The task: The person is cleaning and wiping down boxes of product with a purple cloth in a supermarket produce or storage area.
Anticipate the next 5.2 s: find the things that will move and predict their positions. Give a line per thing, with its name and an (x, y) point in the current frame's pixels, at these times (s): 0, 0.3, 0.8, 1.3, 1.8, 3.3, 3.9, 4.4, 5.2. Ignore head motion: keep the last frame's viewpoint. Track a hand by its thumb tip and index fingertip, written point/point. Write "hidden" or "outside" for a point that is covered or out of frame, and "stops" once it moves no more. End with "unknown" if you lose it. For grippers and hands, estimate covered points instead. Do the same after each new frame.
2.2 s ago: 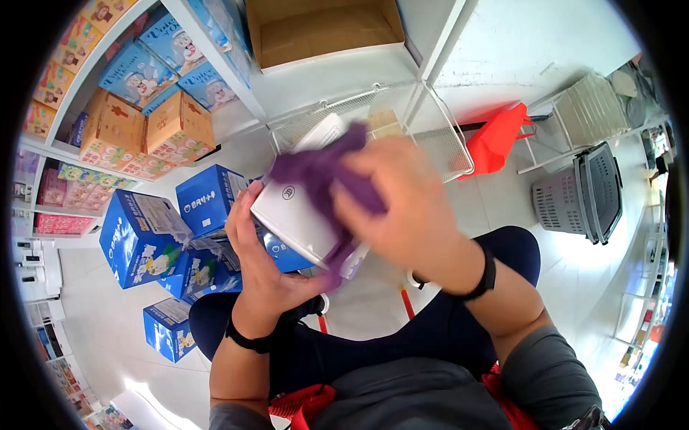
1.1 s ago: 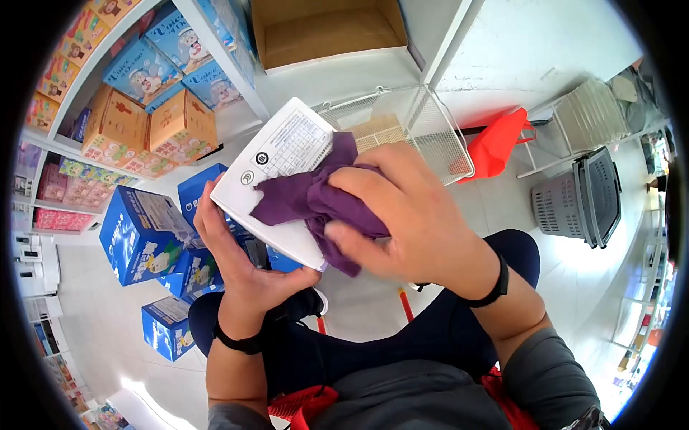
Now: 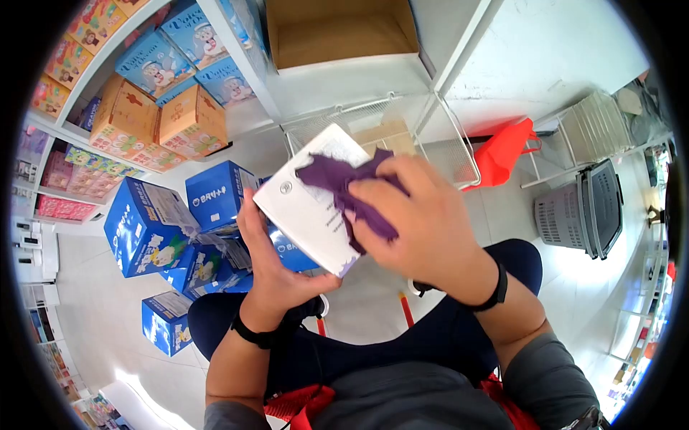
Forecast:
blue and white product box: (325, 201) (320, 195) (313, 198) (315, 197) (316, 197) (338, 206) (342, 216) (341, 216) (351, 217)
purple cloth: (351, 189) (309, 237) (328, 217) (363, 169) (345, 187) (345, 178) (346, 177) (360, 165) (356, 163)
left hand: (339, 269)/(249, 188) (342, 266)/(247, 188) (337, 261)/(244, 190) (333, 258)/(241, 189) (342, 258)/(246, 188) (356, 265)/(275, 187) (366, 268)/(289, 189) (371, 275)/(318, 195) (366, 270)/(296, 196)
right hand: (360, 218)/(359, 193) (328, 275)/(318, 248) (337, 248)/(333, 223) (365, 200)/(364, 167) (348, 220)/(346, 195) (350, 210)/(350, 180) (344, 206)/(345, 171) (355, 186)/(362, 154) (355, 199)/(355, 159)

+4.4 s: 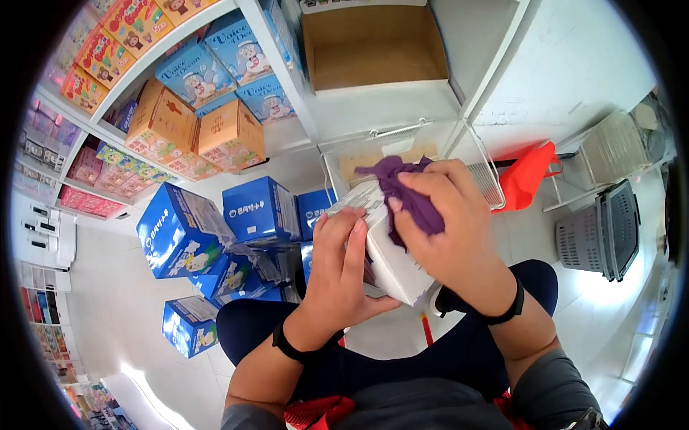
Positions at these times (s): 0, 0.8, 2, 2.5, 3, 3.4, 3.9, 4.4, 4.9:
blue and white product box: (382, 236) (391, 237) (378, 229) (364, 213) (357, 215) (358, 214) (359, 216) (364, 213) (359, 216)
purple cloth: (404, 191) (400, 190) (393, 205) (364, 238) (398, 199) (402, 192) (383, 219) (360, 241) (396, 199)
left hand: (403, 292)/(367, 217) (399, 287)/(346, 216) (388, 285)/(320, 209) (378, 280)/(302, 204) (372, 270)/(295, 199) (373, 271)/(296, 200) (375, 273)/(298, 202) (383, 278)/(302, 204) (374, 273)/(297, 203)
right hand: (398, 210)/(406, 182) (397, 222)/(400, 186) (394, 242)/(395, 214) (375, 271)/(377, 247) (402, 228)/(404, 201) (405, 222)/(410, 197) (387, 252)/(386, 225) (375, 277)/(375, 250) (395, 238)/(397, 210)

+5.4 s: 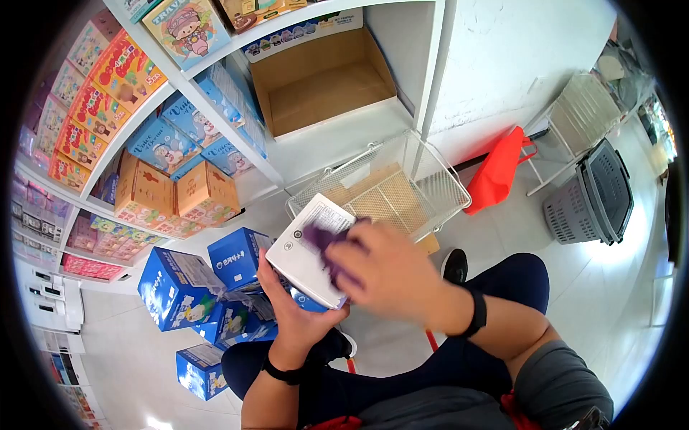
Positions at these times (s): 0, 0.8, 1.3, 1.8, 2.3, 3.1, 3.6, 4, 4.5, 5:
purple cloth: (335, 249) (314, 276) (331, 243) (334, 246) (313, 280) (313, 278) (324, 254) (322, 256) (352, 224) (322, 271)
right hand: (344, 278)/(335, 254) (333, 307)/(320, 287) (347, 272)/(339, 248) (344, 277)/(337, 255) (334, 308)/(320, 285) (330, 311)/(316, 292) (343, 280)/(330, 255) (341, 282)/(334, 259) (355, 254)/(348, 231) (339, 301)/(325, 279)

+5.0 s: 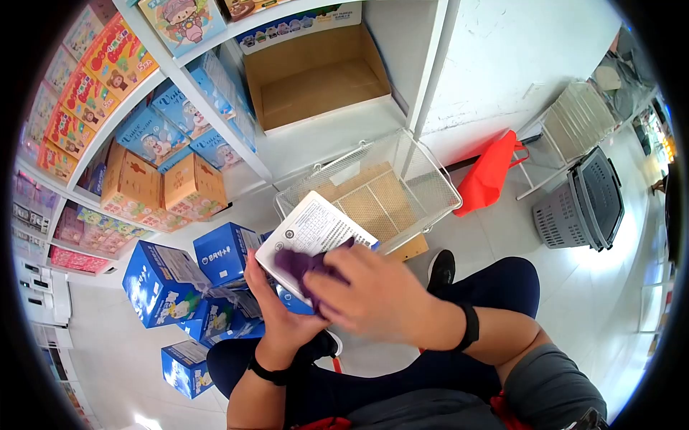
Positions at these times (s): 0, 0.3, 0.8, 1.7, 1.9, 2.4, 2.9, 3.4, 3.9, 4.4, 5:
blue and white product box: (314, 249) (321, 256) (335, 267) (332, 275) (332, 274) (324, 262) (311, 257) (296, 255) (317, 269) (326, 267) (317, 254)
purple cloth: (310, 271) (319, 261) (338, 226) (329, 240) (330, 238) (320, 251) (319, 250) (314, 256) (372, 208) (385, 224) (386, 218)
left hand: (331, 301)/(249, 250) (340, 308)/(260, 255) (356, 312)/(278, 263) (355, 315)/(282, 272) (357, 313)/(283, 267) (345, 309)/(267, 266) (336, 306)/(244, 260) (324, 304)/(222, 261) (338, 335)/(238, 255) (324, 328)/(275, 241) (304, 302)/(272, 249)
right hand: (327, 302)/(314, 279) (332, 282)/(326, 260) (341, 252)/(338, 219) (335, 269)/(326, 241) (335, 269)/(326, 241) (330, 283)/(321, 254) (336, 283)/(319, 261) (335, 290)/(317, 263) (360, 216)/(358, 200) (365, 221)/(365, 205) (369, 213)/(373, 203)

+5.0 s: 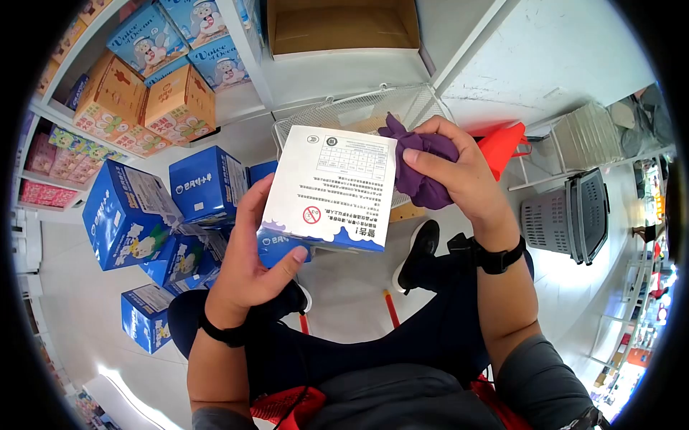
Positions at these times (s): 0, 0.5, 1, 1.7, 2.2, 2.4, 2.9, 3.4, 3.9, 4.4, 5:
blue and white product box: (332, 190) (332, 187) (333, 185) (326, 194) (323, 188) (325, 192) (325, 190) (346, 197) (359, 207) (363, 198) (359, 209)
purple cloth: (422, 163) (424, 167) (445, 173) (383, 171) (349, 207) (381, 173) (368, 181) (324, 227) (380, 159) (319, 221) (418, 155)
left hand: (302, 250)/(272, 176) (363, 273)/(261, 183) (355, 270)/(250, 171) (342, 266)/(240, 185) (344, 266)/(233, 180) (343, 266)/(236, 184) (340, 262)/(241, 180) (351, 273)/(269, 200) (367, 280)/(318, 239) (358, 270)/(303, 201) (362, 284)/(369, 254)
right hand: (405, 153)/(407, 144) (403, 157)/(412, 148) (429, 154)/(434, 145) (381, 200)/(383, 170) (357, 239)/(356, 218) (385, 197)/(387, 168) (372, 209)/(375, 182) (344, 268)/(329, 240) (372, 195)/(376, 155) (339, 260)/(324, 237) (408, 158)/(413, 138)

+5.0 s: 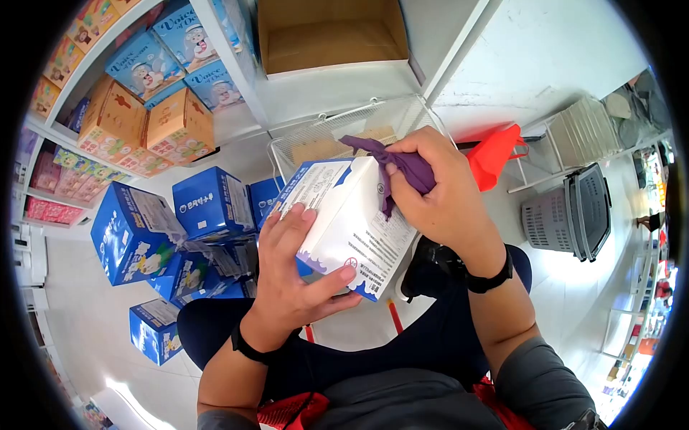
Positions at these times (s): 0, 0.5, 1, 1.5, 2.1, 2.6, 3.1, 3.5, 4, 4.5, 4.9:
blue and white product box: (347, 224) (342, 224) (349, 229) (345, 232) (312, 215) (321, 240) (322, 216) (331, 222) (349, 208) (338, 220) (347, 227)
purple cloth: (401, 170) (399, 172) (408, 171) (382, 201) (370, 211) (339, 215) (332, 193) (345, 186) (314, 228) (348, 178) (350, 179)
left hand: (356, 294)/(355, 266) (356, 289)/(353, 270) (352, 282)/(372, 302) (348, 315)/(341, 254) (268, 214)/(272, 194) (286, 223)/(300, 187) (351, 301)/(247, 212) (349, 279)/(268, 223) (350, 278)/(323, 242) (349, 275)/(308, 243) (355, 284)/(304, 249)
right hand: (392, 173)/(395, 154) (393, 175)/(395, 157) (401, 168)/(402, 161) (373, 198)/(378, 181) (354, 216)/(362, 185) (347, 238)/(342, 198) (342, 211)/(343, 186) (353, 191)/(360, 175) (319, 239)/(319, 221) (349, 193)/(354, 173) (356, 186)/(365, 170)

